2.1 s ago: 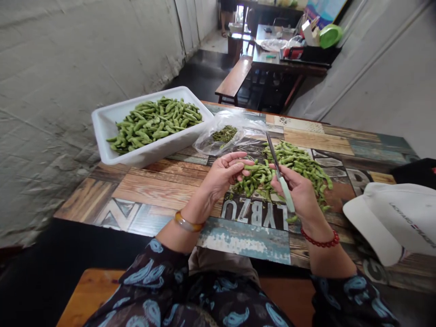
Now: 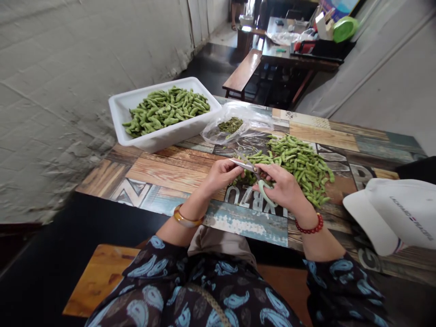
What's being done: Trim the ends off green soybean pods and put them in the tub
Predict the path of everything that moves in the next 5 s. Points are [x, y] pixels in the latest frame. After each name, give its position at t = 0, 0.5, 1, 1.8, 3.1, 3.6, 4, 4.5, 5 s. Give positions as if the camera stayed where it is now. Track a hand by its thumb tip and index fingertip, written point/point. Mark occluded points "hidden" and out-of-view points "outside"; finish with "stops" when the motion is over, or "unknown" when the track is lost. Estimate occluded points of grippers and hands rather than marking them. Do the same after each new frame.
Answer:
scissors with pale green handles: [256, 172] [257, 173] [265, 168] [256, 171] [254, 173] [255, 172] [259, 171] [266, 165] [264, 166]
left hand: [246, 168]/[247, 172] [246, 168]/[245, 171] [240, 163]/[236, 164] [241, 163]/[239, 166] [245, 170]/[246, 171] [245, 170]/[244, 172] [243, 167]/[243, 169] [249, 169]/[246, 170] [246, 173]/[246, 174]
right hand: [254, 187]/[254, 167] [256, 186]/[254, 170] [261, 180]/[261, 165] [255, 187]/[256, 167] [252, 187]/[253, 166] [254, 187]/[253, 169] [258, 183]/[258, 165] [263, 175]/[264, 159] [262, 177]/[262, 160]

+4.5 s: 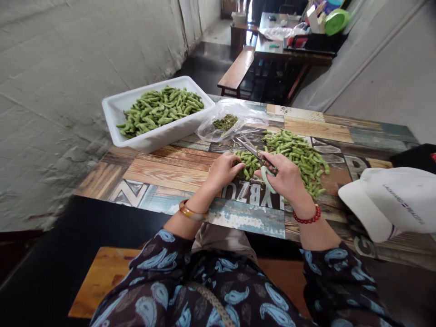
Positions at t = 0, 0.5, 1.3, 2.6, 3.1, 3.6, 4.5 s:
scissors with pale green handles: [260, 160] [258, 161] [252, 164] [258, 161] [251, 164] [251, 167] [265, 160]
right hand: [258, 170]/[258, 154] [257, 172]/[256, 155] [251, 178]/[250, 159] [255, 174]/[254, 157] [252, 178]/[249, 160] [251, 180]/[249, 162] [260, 170]/[260, 154]

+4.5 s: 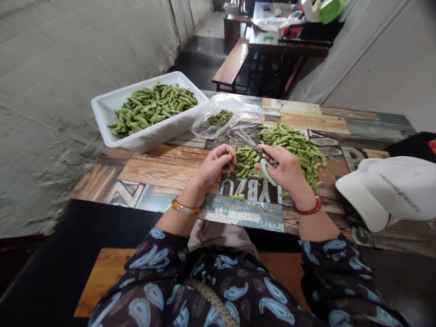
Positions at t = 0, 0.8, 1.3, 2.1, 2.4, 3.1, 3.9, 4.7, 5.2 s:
scissors with pale green handles: [261, 155] [262, 157] [261, 156] [260, 155] [260, 155] [250, 158] [251, 164] [254, 159] [247, 160]
left hand: [234, 159]/[236, 158] [234, 153]/[228, 157] [229, 156]/[225, 158] [242, 168]/[240, 168] [241, 170]/[242, 170] [235, 156]/[235, 156] [239, 160]/[234, 164] [226, 148]/[223, 150] [229, 150]/[223, 153]
right hand: [257, 165]/[256, 149] [256, 163]/[256, 148] [256, 164]/[256, 149] [256, 165]/[256, 148] [257, 164]/[256, 149] [249, 176]/[248, 154] [250, 178]/[247, 161] [250, 171]/[249, 153] [245, 177]/[244, 156]

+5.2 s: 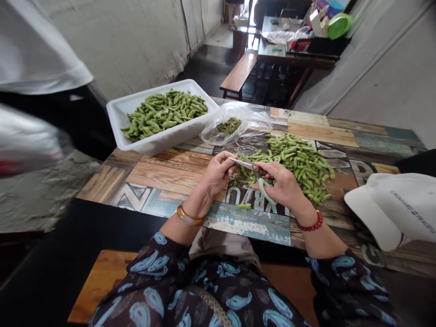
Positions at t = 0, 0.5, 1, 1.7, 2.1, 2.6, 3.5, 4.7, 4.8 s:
scissors with pale green handles: [255, 169] [257, 169] [256, 168] [256, 170] [256, 171] [258, 171] [267, 165] [257, 171] [257, 172]
left hand: [240, 159]/[233, 161] [241, 160]/[234, 162] [240, 159]/[234, 161] [246, 166]/[241, 165] [245, 166]/[240, 165] [240, 160]/[236, 162] [242, 170]/[241, 171] [247, 168]/[243, 166] [247, 168]/[243, 167]
right hand: [253, 186]/[253, 164] [254, 185]/[253, 165] [255, 184]/[254, 164] [254, 187]/[252, 166] [254, 185]/[252, 167] [255, 182]/[255, 166] [262, 174]/[262, 159] [255, 186]/[254, 169] [255, 186]/[254, 170]

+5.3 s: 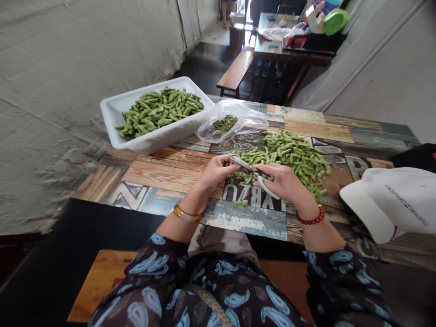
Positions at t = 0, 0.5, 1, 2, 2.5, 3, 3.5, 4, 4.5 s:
scissors with pale green handles: [254, 171] [258, 165] [253, 167] [254, 169] [265, 162] [264, 163] [263, 164] [258, 168] [254, 169]
left hand: [245, 166]/[237, 168] [238, 159]/[236, 156] [239, 160]/[234, 159] [240, 162]/[237, 163] [237, 164]/[242, 165] [249, 180]/[248, 181] [240, 161]/[236, 162] [236, 155]/[233, 160] [240, 159]/[238, 163]
right hand: [254, 183]/[252, 169] [254, 177]/[254, 161] [251, 182]/[250, 163] [254, 180]/[252, 165] [263, 169]/[260, 156] [260, 170]/[259, 155] [257, 173]/[258, 157] [254, 181]/[253, 162] [252, 183]/[251, 166]

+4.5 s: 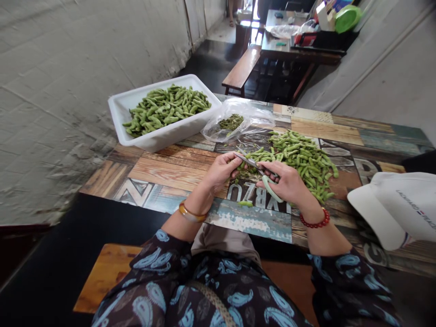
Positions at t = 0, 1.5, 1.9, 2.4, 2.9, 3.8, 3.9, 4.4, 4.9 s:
scissors with pale green handles: [260, 169] [261, 166] [257, 168] [258, 169] [269, 163] [272, 161] [272, 160] [271, 159] [265, 162]
green soybean pod: [245, 203] [245, 203] [245, 203] [245, 203] [245, 203] [229, 182] [230, 177] [230, 169] [230, 172]
small handful of soybean pods: [236, 169] [228, 162] [229, 162] [229, 161] hidden hidden hidden hidden hidden
left hand: [247, 159]/[244, 162] [244, 160]/[240, 157] [247, 163]/[242, 161] [248, 164]/[241, 162] [250, 168]/[250, 172] [257, 166]/[245, 167] [254, 157]/[241, 158] [251, 151]/[246, 152] [252, 155]/[250, 153]
right hand: [257, 183]/[257, 166] [258, 181]/[259, 162] [255, 185]/[255, 165] [256, 185]/[256, 167] [264, 171]/[264, 158] [265, 170]/[267, 155] [263, 171]/[266, 155] [264, 170]/[267, 154] [261, 177]/[261, 157]

